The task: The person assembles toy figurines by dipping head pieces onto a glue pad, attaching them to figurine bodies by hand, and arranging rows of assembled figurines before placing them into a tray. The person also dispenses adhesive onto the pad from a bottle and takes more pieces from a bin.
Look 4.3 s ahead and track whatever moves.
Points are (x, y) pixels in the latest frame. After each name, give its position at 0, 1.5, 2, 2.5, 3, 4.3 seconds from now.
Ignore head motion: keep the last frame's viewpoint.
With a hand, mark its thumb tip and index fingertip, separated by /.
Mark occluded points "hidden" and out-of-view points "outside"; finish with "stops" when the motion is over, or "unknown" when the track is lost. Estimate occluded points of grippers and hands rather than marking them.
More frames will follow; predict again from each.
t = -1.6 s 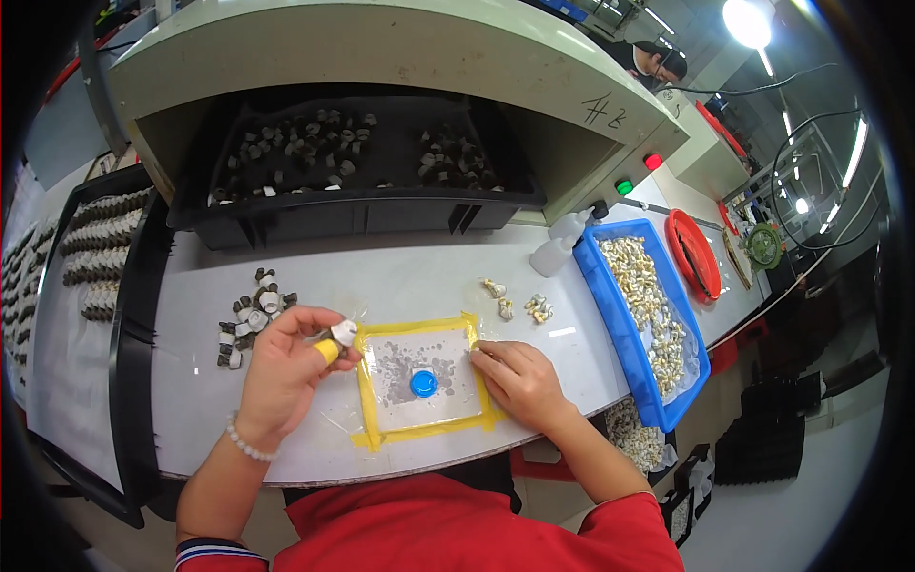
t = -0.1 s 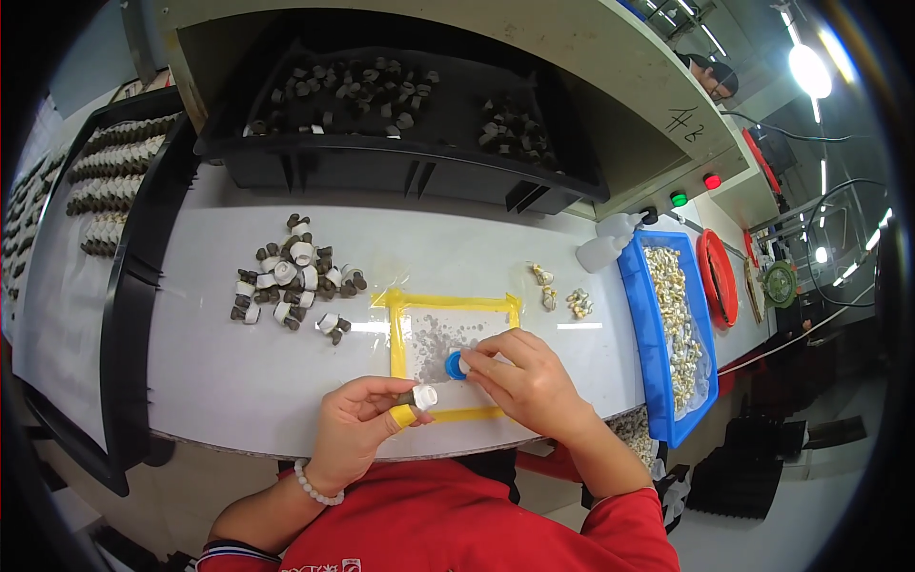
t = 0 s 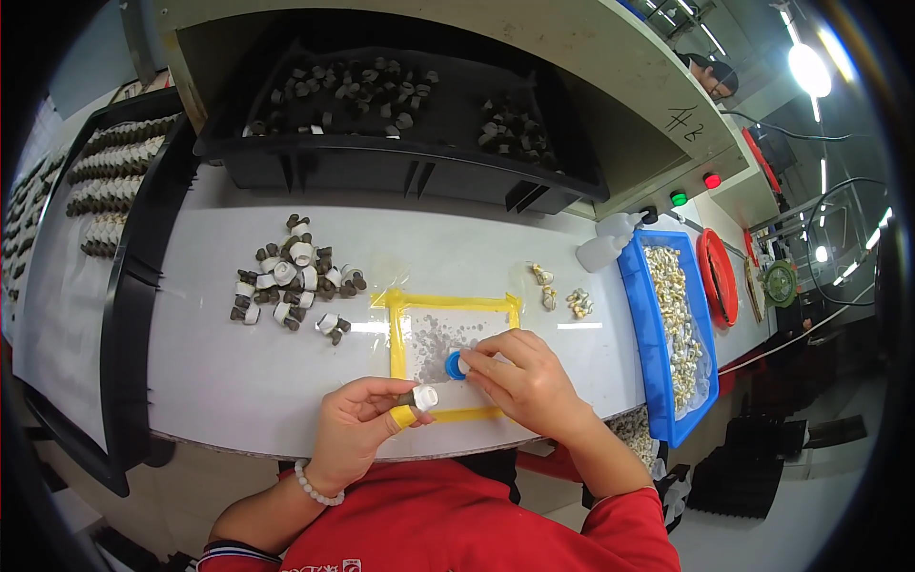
white and brown figurine body: (419, 398) (270, 393) (278, 398) stops
white and gold figurine head piece: (465, 365) (277, 371) (282, 371) stops
white and brown figurine body: (333, 327) (333, 327) (362, 359) (395, 393) (416, 398) (436, 410)
white and gold figurine head piece: (580, 309) (580, 309) (508, 344) (495, 374) (468, 365) (451, 406)
left hand: (409, 411)/(412, 386) (268, 412)/(256, 389) (349, 344)/(331, 313) (386, 406)/(394, 371) (400, 404)/(410, 381) (419, 419)/(425, 398)
right hand: (477, 375)/(468, 356) (578, 322)/(591, 306) (522, 362)/(519, 350) (501, 384)/(503, 369) (480, 377)/(471, 358) (461, 416)/(448, 391)

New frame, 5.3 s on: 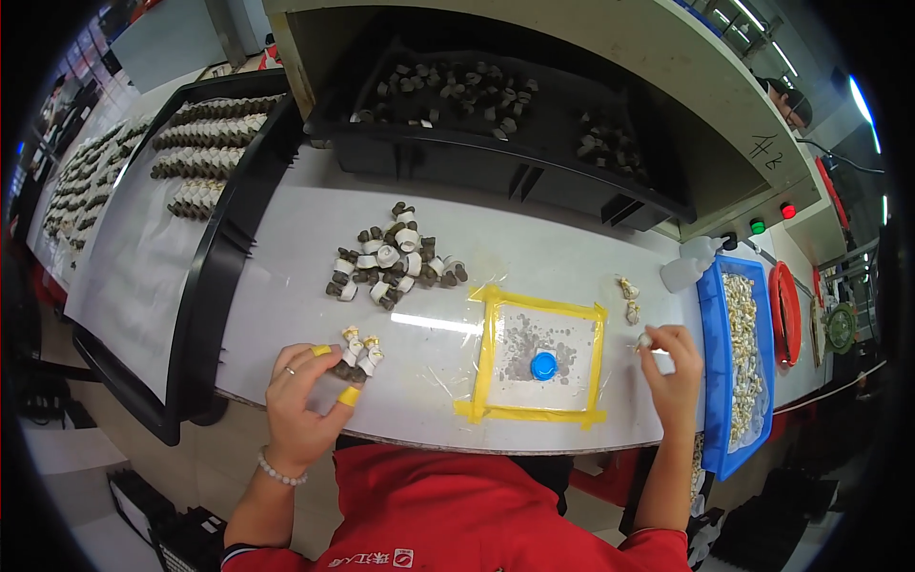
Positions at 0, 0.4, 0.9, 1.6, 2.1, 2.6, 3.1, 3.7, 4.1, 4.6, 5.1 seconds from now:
white and brown figurine body: (340, 287) (340, 287) (332, 279) (508, 398) (512, 397) (513, 401) (514, 406) (315, 340) (337, 357) stops
white and gold figurine head piece: (643, 340) (600, 364) (588, 374) (551, 364) (552, 384) (537, 397) (532, 405) (328, 326) (347, 337) stops
white and gold figurine head piece: (632, 310) (632, 310) (632, 310) (632, 310) (632, 310) (632, 310) (632, 310) (637, 308) (612, 362) (595, 380) (591, 375)
left hand: (349, 385)/(340, 357) (348, 355)/(328, 321) (318, 308)/(325, 272) (495, 412)/(500, 385) (499, 411)/(503, 386) (499, 411)/(506, 386) (501, 413)/(511, 396) (305, 358)/(300, 334) (325, 373)/(327, 346) (381, 311)/(381, 285) (381, 324)/(388, 295)
right hand: (644, 351)/(649, 330) (602, 388)/(600, 370) (586, 385)/(587, 366) (555, 379)/(550, 357) (552, 401)/(547, 371) (539, 413)/(532, 385) (532, 418)/(526, 392) (633, 319)/(639, 304) (608, 371)/(613, 351) (588, 390)/(597, 370) (589, 384)/(590, 362)

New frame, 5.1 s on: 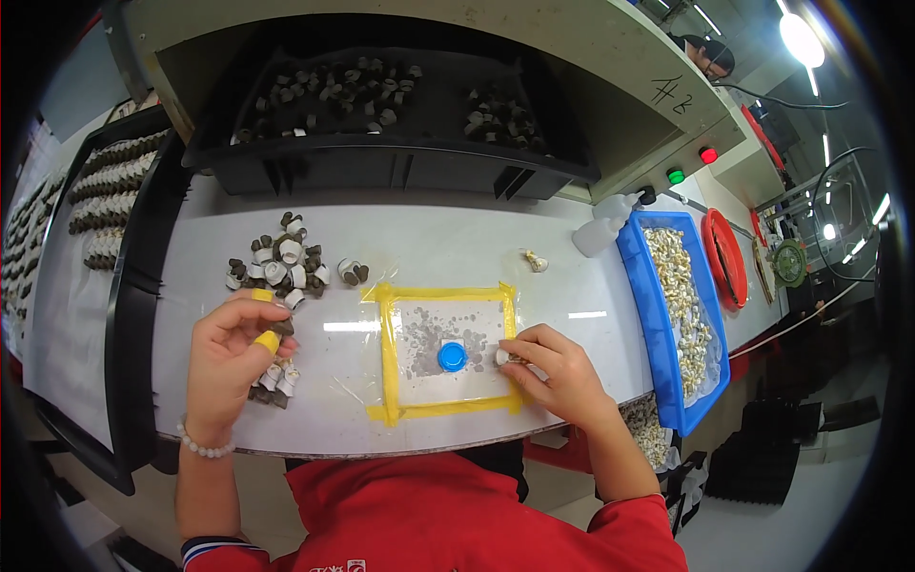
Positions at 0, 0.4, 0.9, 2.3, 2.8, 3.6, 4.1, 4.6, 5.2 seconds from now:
white and brown figurine body: (283, 392) (283, 392) (283, 392) (283, 392) (283, 392) (288, 396) (292, 387) (267, 407) hidden
white and gold figurine head piece: (290, 370) (290, 370) (290, 370) (290, 370) (290, 370) (295, 370) (298, 361) (276, 382) hidden
white and brown figurine body: (279, 329) (369, 385) (410, 399) (220, 372) (244, 375) hidden hidden hidden hidden
white and gold figurine head piece: (506, 357) (454, 355) (458, 356) (221, 354) (242, 357) (246, 358) (250, 347) (231, 359) hidden
left hand: (279, 343)/(279, 313) (368, 399)/(360, 375) (405, 408)/(406, 380) (227, 394)/(209, 371) (238, 396)/(231, 363) (312, 404)/(264, 366) (312, 396)/(281, 357) (274, 416)/(241, 379) (67, 243)/(55, 231)
right hand: (509, 366)/(505, 344) (467, 367)/(457, 346) (471, 367)/(461, 346) (516, 363)/(510, 333) (545, 355)/(545, 327) (549, 354)/(548, 327) (545, 354)/(545, 327) (544, 360)/(541, 331) (550, 356)/(547, 334)

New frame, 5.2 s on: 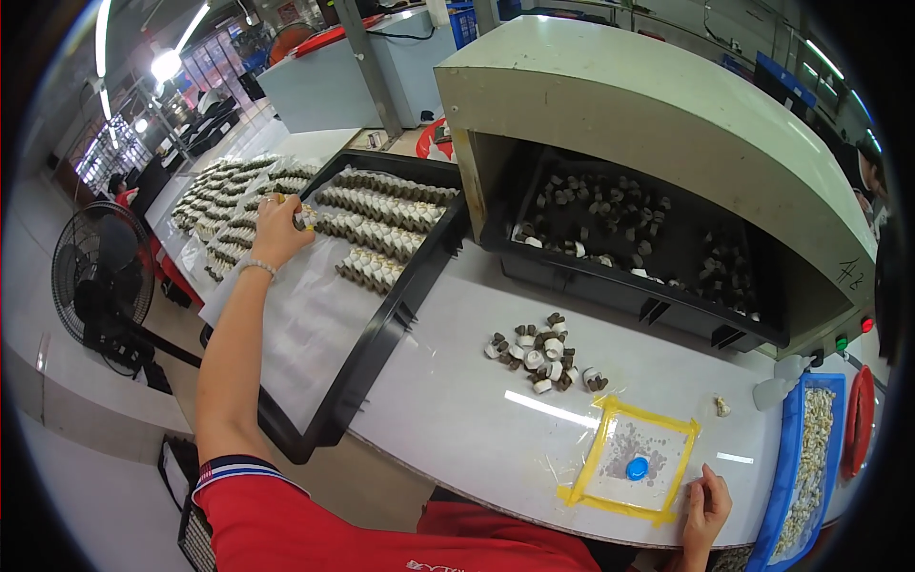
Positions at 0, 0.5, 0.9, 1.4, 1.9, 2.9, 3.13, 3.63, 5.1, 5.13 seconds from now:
left hand: (306, 231)/(294, 214) (308, 229)/(300, 212) (312, 228)/(309, 210) (301, 225)/(306, 208) (302, 246)/(304, 232) (311, 256)/(314, 243) (285, 231)/(289, 213) (295, 229)/(300, 214) (304, 224)/(306, 214) (304, 224)/(306, 213)

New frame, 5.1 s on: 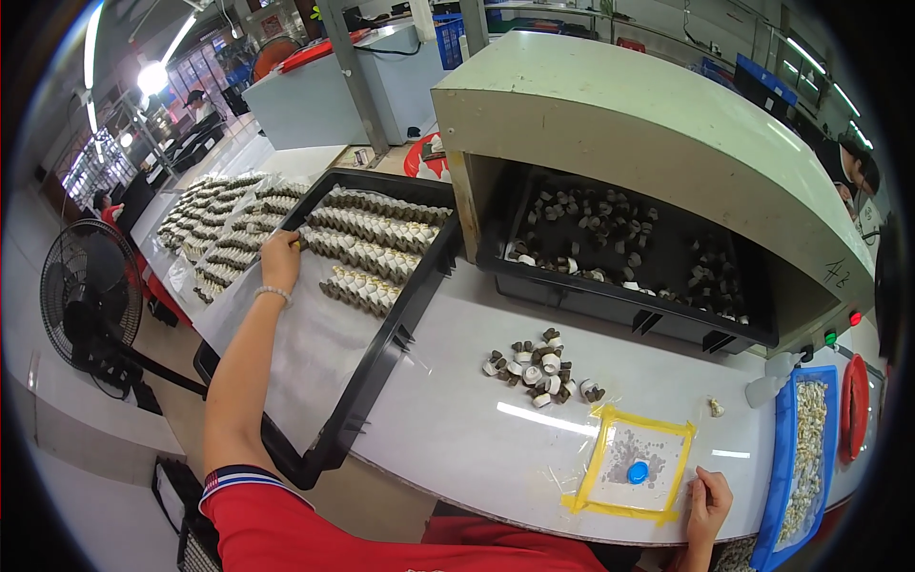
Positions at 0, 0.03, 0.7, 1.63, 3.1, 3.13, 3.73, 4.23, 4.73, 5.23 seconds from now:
white and brown figurine body: (542, 399) (542, 399) (542, 399) (534, 411) (524, 405) (522, 404) (518, 401) (515, 403) stops
handful of white and gold head pieces: hidden hidden hidden hidden (782, 433) (783, 434) (792, 434) (755, 432) (721, 434) (721, 434)
left hand: (292, 245)/(294, 235) (292, 245)/(294, 234) (282, 254)/(283, 234) (526, 431)/(531, 418) (525, 422)/(521, 411) (524, 421)/(520, 411) (517, 413)/(514, 407) unknown
right hand: (697, 483)/(697, 473) (697, 483)/(697, 474) (697, 484)/(698, 473) outside (772, 437)/(787, 419) (772, 438)/(787, 420) (786, 436)/(794, 422) (745, 438)/(753, 420) (750, 453)/(775, 406) (767, 491)/(792, 465)

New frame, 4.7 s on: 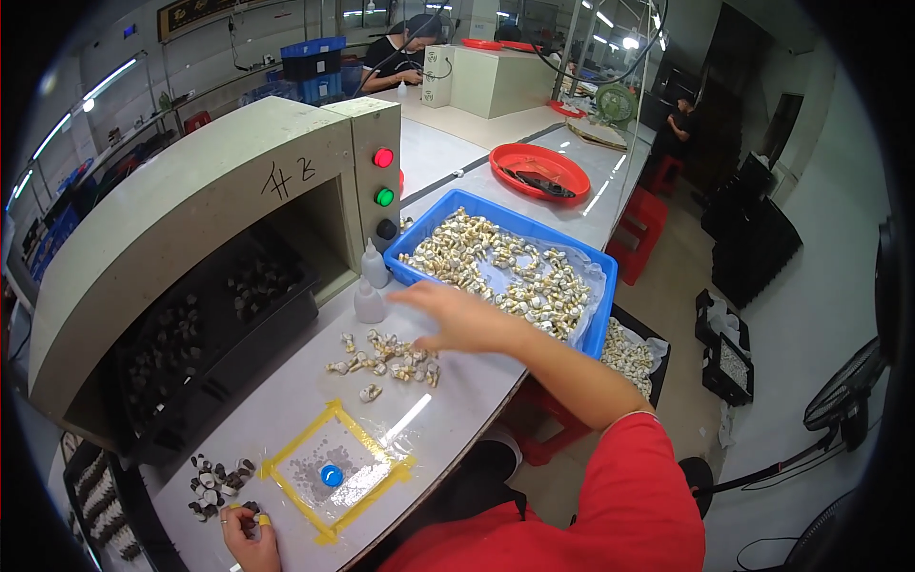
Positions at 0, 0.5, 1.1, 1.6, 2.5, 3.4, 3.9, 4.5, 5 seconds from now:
white and brown figurine body: (249, 516) (248, 519) (249, 516) (253, 515) (276, 527) (331, 520) (331, 515) stops
handful of white and gold head pieces: hidden (513, 296) (504, 280) (397, 350) (376, 360) stops
white and gold figurine head piece: hidden hidden hidden hidden (421, 403) (430, 422) (379, 452) (370, 457) (343, 470)
left hand: (261, 523)/(250, 521) (266, 519)/(256, 514) (260, 524)/(251, 520) (266, 525)/(254, 522) (271, 531)/(254, 497) (324, 526)/(314, 517) (328, 523)/(322, 502) stops
right hand: (420, 346)/(391, 298) (512, 320)/(512, 278) (500, 289)/(495, 259) (405, 366)/(386, 340) (430, 395)/(429, 389) (435, 430)/(425, 416) (394, 456)/(379, 450) (381, 462)/(363, 449) (355, 473)/(336, 463)

